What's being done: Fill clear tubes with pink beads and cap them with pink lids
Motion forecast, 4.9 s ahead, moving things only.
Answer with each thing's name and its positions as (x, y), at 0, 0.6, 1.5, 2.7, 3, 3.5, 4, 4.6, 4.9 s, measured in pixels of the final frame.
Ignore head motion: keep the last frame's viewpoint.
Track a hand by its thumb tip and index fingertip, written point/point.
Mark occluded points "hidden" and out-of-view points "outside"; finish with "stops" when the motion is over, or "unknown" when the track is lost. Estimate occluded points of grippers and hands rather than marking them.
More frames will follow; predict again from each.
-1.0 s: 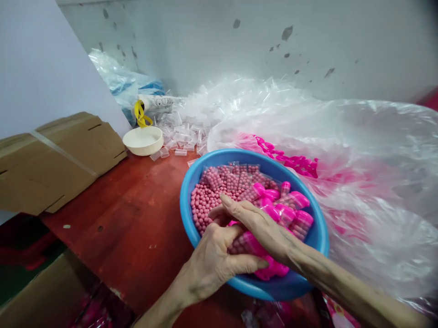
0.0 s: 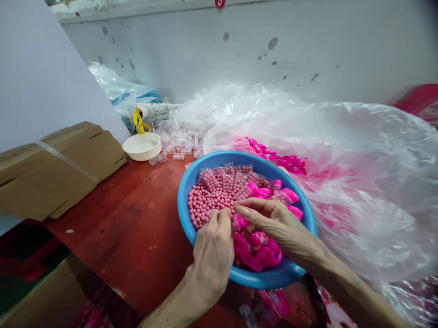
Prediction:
bead-filled clear tube with pink lid: (237, 223) (244, 218) (249, 214) hidden hidden hidden hidden hidden hidden
clear tube of pink beads: hidden hidden (217, 180) (209, 202) (210, 204) (218, 204) (218, 204) (215, 205) (222, 209)
pink plastic lid: hidden hidden hidden hidden hidden (233, 234) (230, 233) (235, 210) (242, 206)
left hand: (220, 227)/(233, 215) (214, 186)/(213, 173) (220, 187)/(221, 185) (220, 204)/(218, 197) (220, 203)/(218, 197) (223, 204)/(218, 202) (222, 205)/(218, 201) (219, 203)/(217, 200) (225, 208)/(225, 205)
right hand: (237, 211)/(235, 215) (243, 196)/(237, 201) (249, 196)/(244, 203) (237, 219)/(245, 226) (232, 218)/(238, 223) (233, 228)/(227, 225) (245, 242)/(224, 231) (237, 198)/(240, 213) (244, 193)/(243, 209)

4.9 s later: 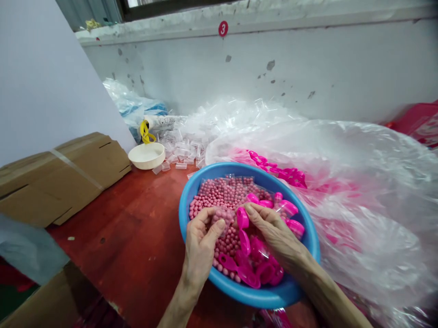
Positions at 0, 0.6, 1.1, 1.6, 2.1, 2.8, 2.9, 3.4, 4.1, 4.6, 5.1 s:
clear tube of pink beads: (223, 220) (223, 223) (223, 227) (223, 228) (225, 231) (225, 229) (225, 229) (223, 230) stops
pink plastic lid: (242, 218) (233, 210) (231, 215) (232, 218) (231, 219) (231, 216) (231, 214) (228, 219) (228, 222) stops
left hand: (226, 220)/(226, 217) (232, 224)/(234, 217) (231, 226)/(233, 220) (231, 228)/(234, 225) (230, 229)/(233, 229) (225, 221)/(226, 210) (224, 220)/(227, 208) (226, 226)/(227, 211) (226, 230)/(230, 217) (224, 227)/(229, 215) (229, 230)/(231, 217)
right hand: (244, 206)/(244, 222) (233, 213)/(228, 209) (245, 217)/(235, 213) (242, 224)/(235, 219) (242, 223)/(238, 222) (222, 238)/(231, 209) (224, 238)/(229, 206) (240, 225)/(234, 219) (238, 228)/(220, 216) (237, 226)/(223, 215) (240, 226)/(225, 221)

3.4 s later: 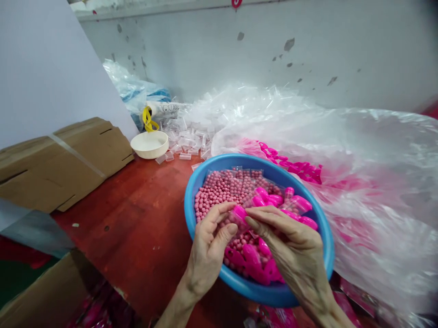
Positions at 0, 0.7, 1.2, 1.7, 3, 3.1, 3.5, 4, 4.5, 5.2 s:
clear tube of pink beads: (233, 225) (231, 227) (231, 227) (232, 228) (230, 235) (232, 235) (233, 232) (231, 231) (235, 238) (234, 231)
pink plastic lid: (240, 214) (239, 218) (238, 217) (240, 219) (232, 219) (234, 218) (239, 215) (234, 212) (238, 221) (240, 218)
left hand: (236, 221)/(238, 205) (236, 225)/(241, 213) (234, 223)/(239, 210) (239, 226)/(242, 212) (235, 220)/(240, 212) (236, 219)/(240, 211) (234, 218)/(234, 204) (231, 217)/(232, 197) (239, 224)/(243, 213) (247, 231)/(244, 208)
right hand: (252, 221)/(248, 215) (250, 225)/(232, 212) (249, 222)/(235, 210) (252, 222)/(237, 217) (230, 234)/(230, 216) (232, 235)/(231, 211) (260, 228)/(262, 205) (224, 245)/(234, 203) (240, 238)/(237, 217) (235, 241)/(239, 205)

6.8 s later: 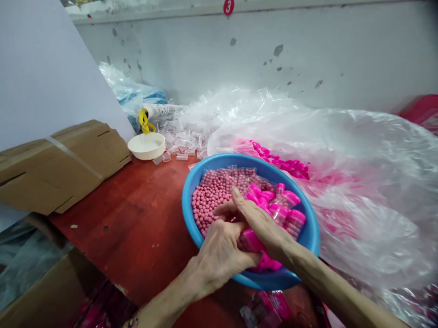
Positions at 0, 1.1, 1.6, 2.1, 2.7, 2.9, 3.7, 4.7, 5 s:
clear tube of pink beads: (242, 241) hidden hidden hidden (188, 319) outside outside (241, 222) (246, 224)
pink plastic lid: (253, 240) hidden hidden hidden (203, 303) (211, 314) outside (244, 212) (247, 214)
right hand: (230, 187)/(211, 216) (154, 311)/(175, 299) (179, 283)/(182, 282) (181, 272)/(180, 274) (184, 255)/(170, 302) (187, 260)/(172, 315) (220, 302)/(202, 304) (249, 216)/(248, 211) (258, 220)/(250, 222)

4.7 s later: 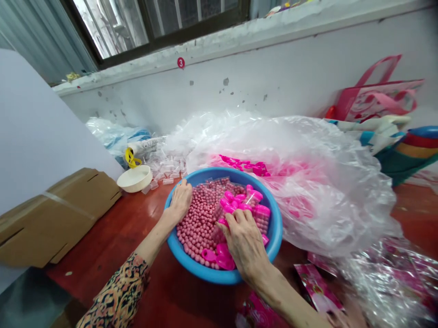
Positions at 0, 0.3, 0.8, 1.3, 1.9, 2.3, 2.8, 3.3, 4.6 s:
clear tube of pink beads: hidden hidden (193, 214) (191, 218) (192, 223) (191, 221) (204, 229) (203, 235) (202, 236)
pink plastic lid: hidden hidden hidden hidden (221, 250) (212, 234) (210, 221) (207, 225) (206, 226)
left hand: (193, 194)/(193, 187) (195, 194)/(193, 187) (197, 213)/(197, 200) (195, 224)/(198, 204) (198, 229)/(195, 215) (199, 220)/(195, 215) (214, 232)/(214, 223) (213, 237)/(212, 238) (210, 232)/(211, 236)
right hand: (222, 221)/(223, 217) (225, 222)/(223, 226) (215, 245)/(217, 251) (215, 245)/(216, 252) (208, 261)/(216, 268) (214, 240)/(222, 245) (219, 222)/(208, 222) (218, 231)/(212, 221) (216, 228)/(207, 228)

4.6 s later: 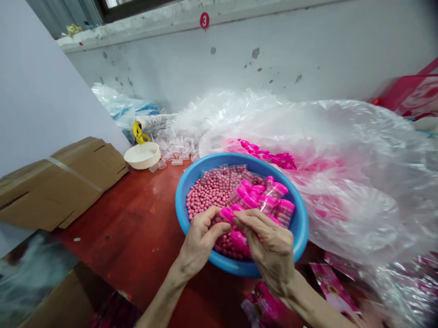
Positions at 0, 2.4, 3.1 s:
clear tube of pink beads: (222, 224) (213, 228) (217, 220)
pink plastic lid: (229, 215) (220, 217) (220, 210)
left hand: (233, 222)/(232, 226) (226, 223)/(223, 205) (224, 211)/(225, 205)
right hand: (241, 219)/(231, 218) (220, 242)/(220, 211) (217, 236)/(222, 221)

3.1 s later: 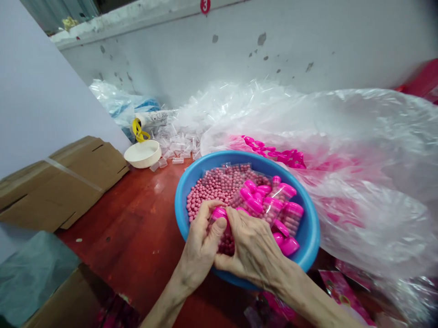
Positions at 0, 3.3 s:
clear tube of pink beads: (216, 226) (212, 316)
pink plastic lid: (220, 214) (220, 312)
left hand: (224, 217)/(225, 209) (231, 311)/(236, 297)
right hand: (217, 243)/(222, 227) (208, 273)/(202, 280)

